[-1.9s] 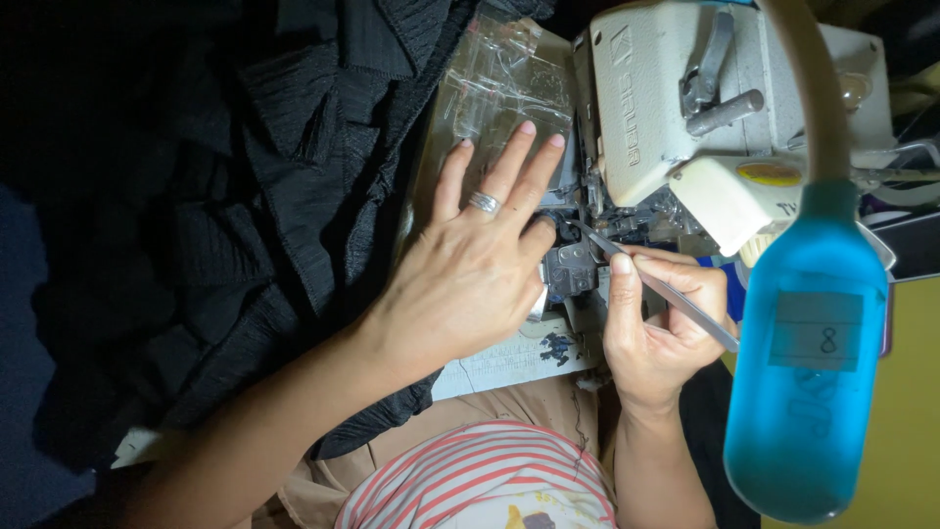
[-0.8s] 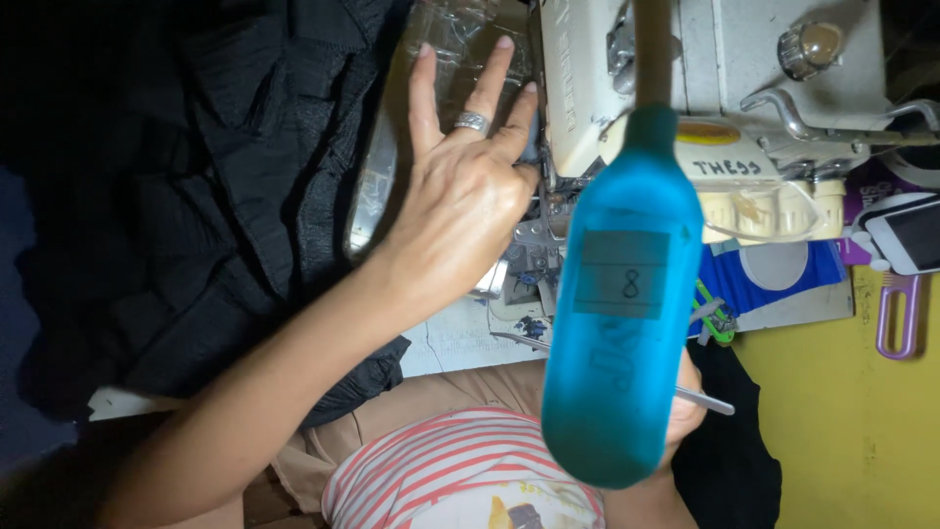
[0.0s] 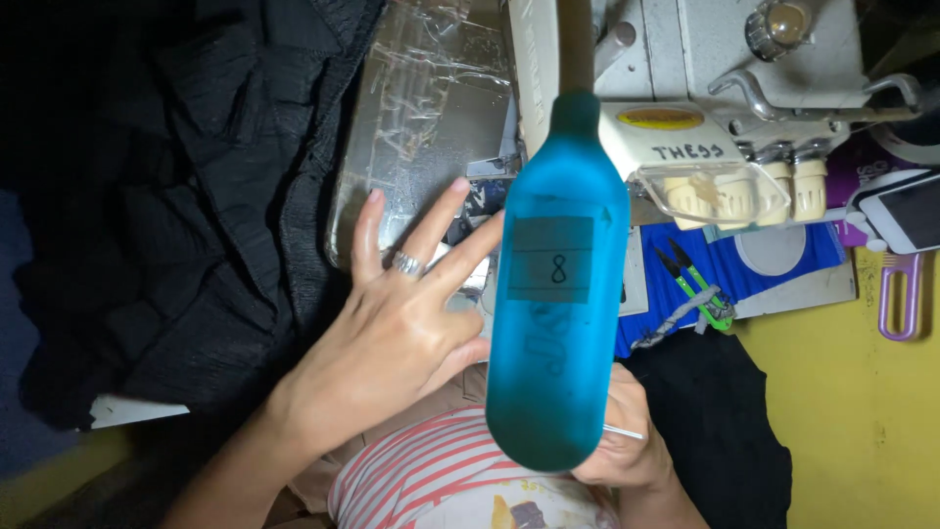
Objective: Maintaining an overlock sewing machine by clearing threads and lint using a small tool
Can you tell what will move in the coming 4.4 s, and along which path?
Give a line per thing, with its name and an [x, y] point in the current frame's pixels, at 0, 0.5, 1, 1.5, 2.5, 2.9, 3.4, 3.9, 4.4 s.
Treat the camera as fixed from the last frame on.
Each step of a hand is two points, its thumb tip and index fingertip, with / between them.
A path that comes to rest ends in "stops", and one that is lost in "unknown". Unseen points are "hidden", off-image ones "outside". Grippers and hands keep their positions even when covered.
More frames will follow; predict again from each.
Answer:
metal tweezers: [614, 429] [694, 363] [642, 403] [586, 446] [617, 265] [622, 267] [629, 271] [633, 243] [647, 256]
left hand: [493, 348]/[461, 343] [486, 318]/[475, 276] [548, 469]/[545, 467] [486, 353]/[496, 358] [496, 281]/[495, 274] [492, 283]/[516, 258] [516, 245]/[509, 246] [513, 222]/[511, 249] [523, 267]/[531, 232]
right hand: [566, 410]/[560, 398] [684, 357]/[654, 368] [520, 319]/[519, 342] [531, 398]/[507, 392] [593, 250]/[592, 321] [516, 302]/[527, 292] [532, 268]/[552, 295] [569, 252]/[525, 250] [594, 255]/[543, 245]

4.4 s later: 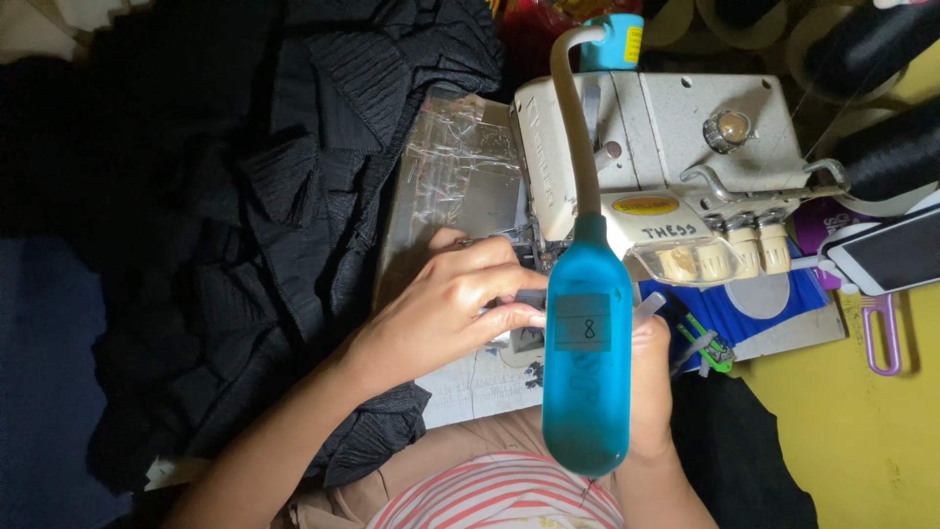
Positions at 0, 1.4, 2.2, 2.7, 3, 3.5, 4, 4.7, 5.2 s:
metal tweezers: [645, 309] hidden hidden hidden hidden hidden hidden [736, 344] [689, 354]
left hand: [542, 322]/[546, 293] [523, 294]/[521, 307] [533, 333]/[536, 303] [518, 301]/[514, 317] [524, 303]/[520, 320] [519, 300]/[514, 318] [527, 324]/[529, 306] [509, 286]/[506, 306] [512, 286]/[502, 298]
right hand: [600, 309]/[555, 302] [630, 306]/[563, 295] [544, 321]/[548, 319] [586, 324]/[554, 305] [548, 309]/[537, 327] [582, 320]/[547, 329] [548, 315]/[537, 323] [716, 329]/[667, 325] [668, 336]/[644, 337]

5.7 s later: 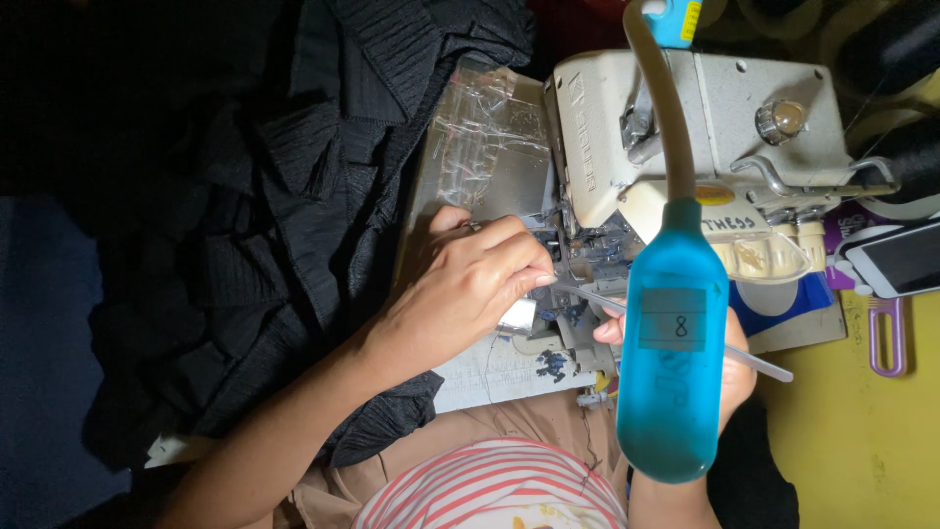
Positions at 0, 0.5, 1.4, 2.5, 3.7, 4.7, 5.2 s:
metal tweezers: [705, 342] [625, 285] [617, 307] [611, 310] [614, 310] [734, 361] [787, 372]
left hand: [549, 273]/[536, 284] [515, 247]/[549, 223] [522, 265]/[517, 262] [520, 271]/[519, 265] [521, 268]/[517, 264] [539, 330]/[563, 323] [604, 508]/[633, 473]
right hand: [690, 302]/[644, 292] [630, 285]/[632, 271] [585, 270]/[599, 285] [581, 272]/[591, 286] [585, 271]/[594, 288] [706, 320]/[625, 323] [551, 364]/[534, 373]

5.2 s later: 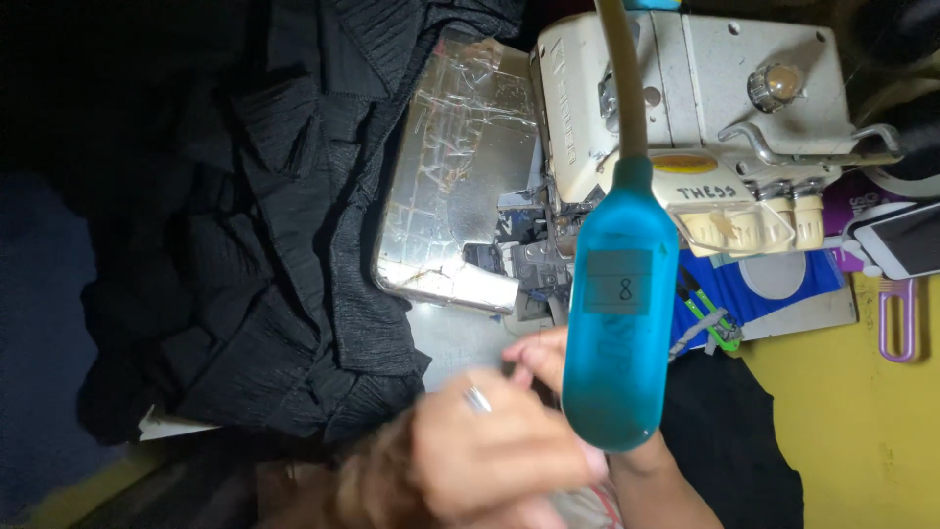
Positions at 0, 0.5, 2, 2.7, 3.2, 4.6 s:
metal tweezers: [773, 353] [834, 366] [675, 325] [642, 295] [617, 273] [618, 275]
thin black thread: hidden hidden hidden [470, 345] [482, 347] [495, 353]
left hand: [559, 485]/[593, 451] [539, 432]/[566, 394] [551, 333]/[533, 343] [518, 208]/[517, 220] [515, 198]/[513, 209] [517, 200]/[514, 208]
right hand: [528, 345]/[512, 354] [839, 359]/[758, 319] [653, 334]/[672, 322] [607, 339]/[609, 327] [604, 269]/[625, 273] [582, 256]/[608, 268]

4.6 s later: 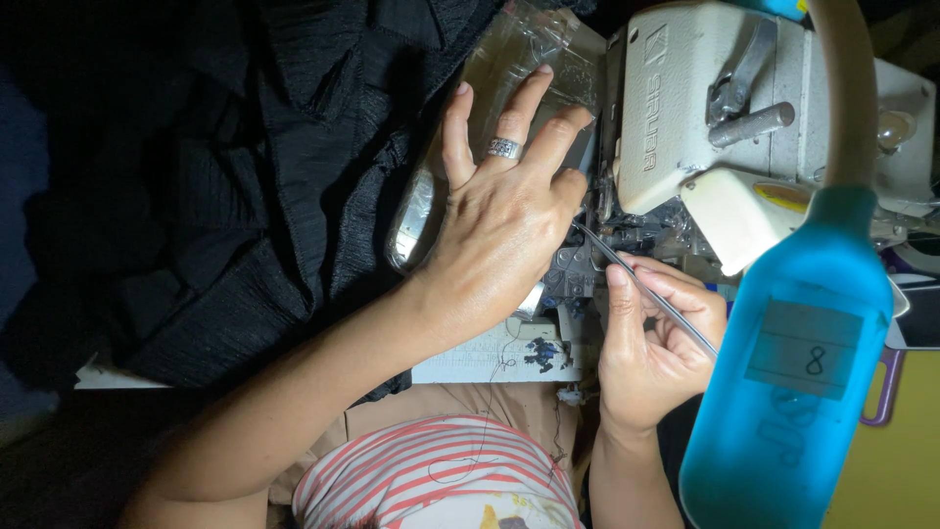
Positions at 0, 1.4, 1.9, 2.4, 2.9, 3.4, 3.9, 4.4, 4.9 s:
left hand: [566, 193]/[558, 202] [586, 175]/[587, 176] [584, 169]/[582, 174] [592, 176]/[576, 188] [591, 178]/[575, 188] [586, 186]/[574, 195] [586, 186]/[575, 192] [587, 193]/[575, 201] [581, 191]/[568, 202]
right hand: [620, 270]/[648, 289] [611, 261]/[632, 276] [609, 256]/[633, 271] [606, 252]/[627, 269] [612, 249]/[627, 266] [612, 251]/[625, 267] [614, 251]/[627, 268] [623, 265]/[644, 278] [607, 263]/[619, 278]

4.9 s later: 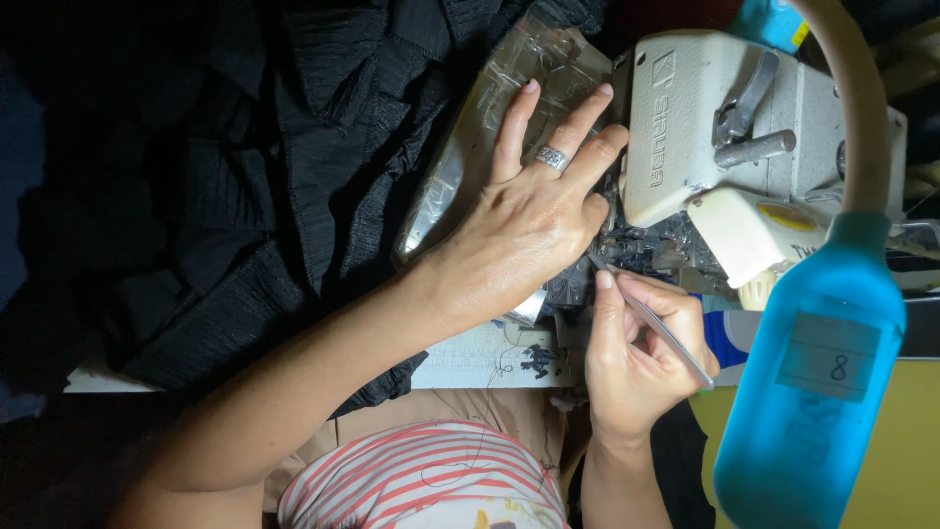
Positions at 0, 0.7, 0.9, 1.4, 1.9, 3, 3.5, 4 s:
metal tweezers: [651, 319] [652, 324] [649, 328] [633, 335] [636, 329] [630, 325] [648, 331] [666, 328]
left hand: [588, 204]/[574, 215] [585, 201]/[573, 218] [586, 204]/[573, 217] [587, 200]/[577, 214] [591, 207]/[573, 217] [582, 186]/[568, 197] [581, 223]/[575, 233] [589, 204]/[573, 205]
right hand: [610, 273]/[622, 288] [612, 277]/[626, 295] [613, 280]/[624, 299] [599, 278]/[607, 302] [605, 279]/[613, 300] [603, 279]/[613, 302] [614, 287]/[632, 308] [643, 301]/[670, 321]

